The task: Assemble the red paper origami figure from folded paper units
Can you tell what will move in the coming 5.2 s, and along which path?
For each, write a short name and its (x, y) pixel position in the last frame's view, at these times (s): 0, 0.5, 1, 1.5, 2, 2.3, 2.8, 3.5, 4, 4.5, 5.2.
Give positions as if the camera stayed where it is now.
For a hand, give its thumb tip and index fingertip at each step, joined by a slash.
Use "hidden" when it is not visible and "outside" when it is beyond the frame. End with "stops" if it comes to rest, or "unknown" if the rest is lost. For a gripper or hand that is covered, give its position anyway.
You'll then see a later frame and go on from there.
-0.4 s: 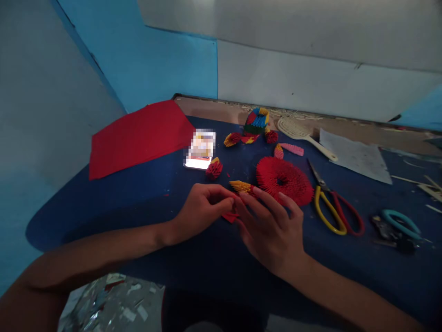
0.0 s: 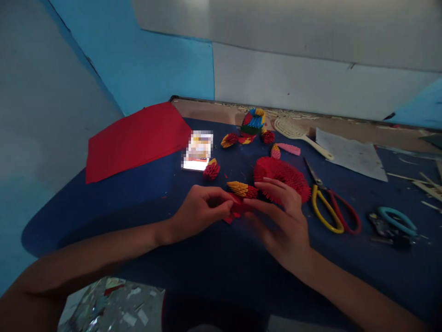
left hand: (234, 202)/(237, 208) (237, 218)/(236, 222) (237, 214)/(238, 217) (242, 211)/(241, 213) (238, 213)/(239, 218) (235, 205)/(238, 212) (233, 199)/(237, 208) (242, 200)/(238, 208) (244, 206)/(244, 216) (237, 210)/(237, 212) (241, 214)/(240, 209)
right hand: (247, 211)/(241, 203) (246, 214)/(244, 210) (245, 204)/(241, 205) (244, 209)/(241, 210) (241, 210)/(246, 206) (238, 211)/(238, 210) (244, 209)/(234, 204) (249, 209)/(238, 206) (247, 207)/(239, 204) (248, 209)/(235, 205) (252, 207)/(238, 206)

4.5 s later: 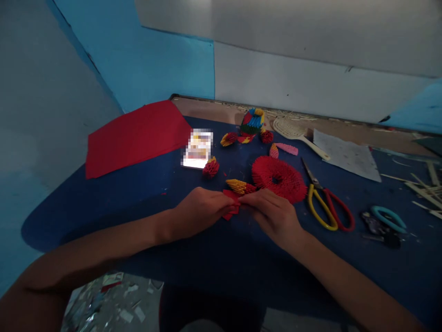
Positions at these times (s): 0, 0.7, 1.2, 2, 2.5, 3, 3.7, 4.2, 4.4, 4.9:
small folded red paper unit: (237, 201) (238, 200) (235, 201) (237, 201) (237, 206) (236, 207) (291, 249) (333, 235) (332, 203) (306, 193)
red modular origami ring: (278, 180) (278, 180) (278, 180) (278, 180) (278, 180) (278, 180) (278, 180) (287, 178) (297, 179) (267, 192)
left hand: (235, 206)/(235, 209) (239, 210)/(238, 206) (236, 204)/(234, 205) (237, 206)/(234, 206) (233, 207)/(234, 213) (235, 210)/(233, 213) (243, 211)/(247, 210) (271, 189)/(278, 187) (298, 183)/(300, 177) (289, 170)/(279, 169)
right hand: (246, 205)/(234, 202) (250, 203)/(236, 203) (248, 205)/(236, 206) (242, 203)/(232, 203) (243, 206)/(234, 206) (240, 212)/(232, 210) (303, 257)/(288, 249) (345, 238)/(329, 232) (341, 208)/(324, 205) (306, 193)/(301, 189)

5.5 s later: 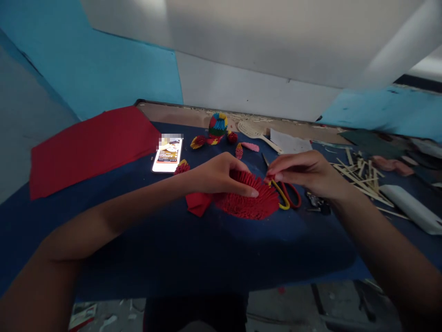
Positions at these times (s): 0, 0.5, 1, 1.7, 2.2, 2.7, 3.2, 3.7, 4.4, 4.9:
small folded red paper unit: (270, 177) (266, 179) (265, 177) (266, 179) (264, 176) (264, 174) (257, 185) (262, 181) hidden hidden
red modular origami ring: (247, 195) (245, 194) (245, 194) (245, 195) (244, 193) (243, 193) (242, 198) (242, 194) (242, 183) (225, 144)
left hand: (260, 197)/(244, 196) (259, 193)/(245, 193) (258, 193)/(244, 193) (258, 198)/(244, 196) (259, 191)/(247, 192) (261, 191)/(245, 192) (262, 197)/(244, 196) (257, 202)/(243, 198) (255, 174)/(243, 173) (210, 130)/(220, 126)
right hand: (274, 177)/(269, 175) (266, 181)/(261, 175) (264, 179)/(259, 174) (266, 183)/(260, 177) (263, 178)/(262, 173) (262, 178)/(261, 175) (257, 189)/(260, 184) (260, 186)/(264, 181) (261, 166)/(265, 158) (253, 156)/(250, 155)

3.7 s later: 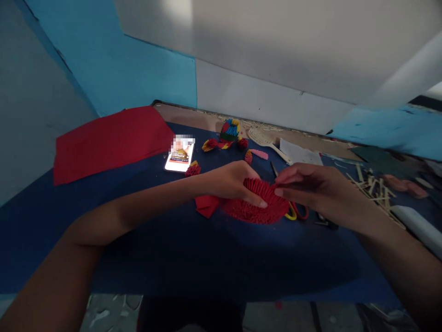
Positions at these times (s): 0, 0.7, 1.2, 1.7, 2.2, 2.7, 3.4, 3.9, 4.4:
red modular origami ring: (254, 199) (253, 188) (237, 149) (263, 155) (252, 177) (249, 178) stops
left hand: (269, 208)/(254, 203) (268, 181)/(255, 179) (224, 134)/(233, 132) unknown
right hand: (273, 192)/(277, 188) (275, 173)/(278, 166) (263, 163)/(260, 162) (272, 175)/(276, 164) (265, 199)/(252, 196) (253, 174)/(252, 168) (247, 174)/(246, 167) (250, 176)/(249, 166) (248, 174)/(246, 155)

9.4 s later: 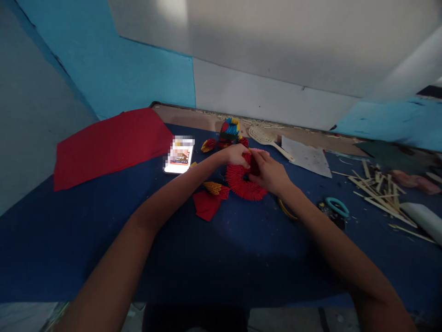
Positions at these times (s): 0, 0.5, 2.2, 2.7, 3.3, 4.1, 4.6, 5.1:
red modular origami ring: (247, 175) (248, 177) (260, 162) (263, 160) (264, 157) stops
left hand: (247, 167)/(248, 165) (247, 167)/(248, 164) (256, 152)/(256, 144) (259, 152)/(260, 144) (260, 149)/(261, 141) (261, 155)/(255, 132) (259, 153)/(251, 134) (198, 132)/(206, 131)

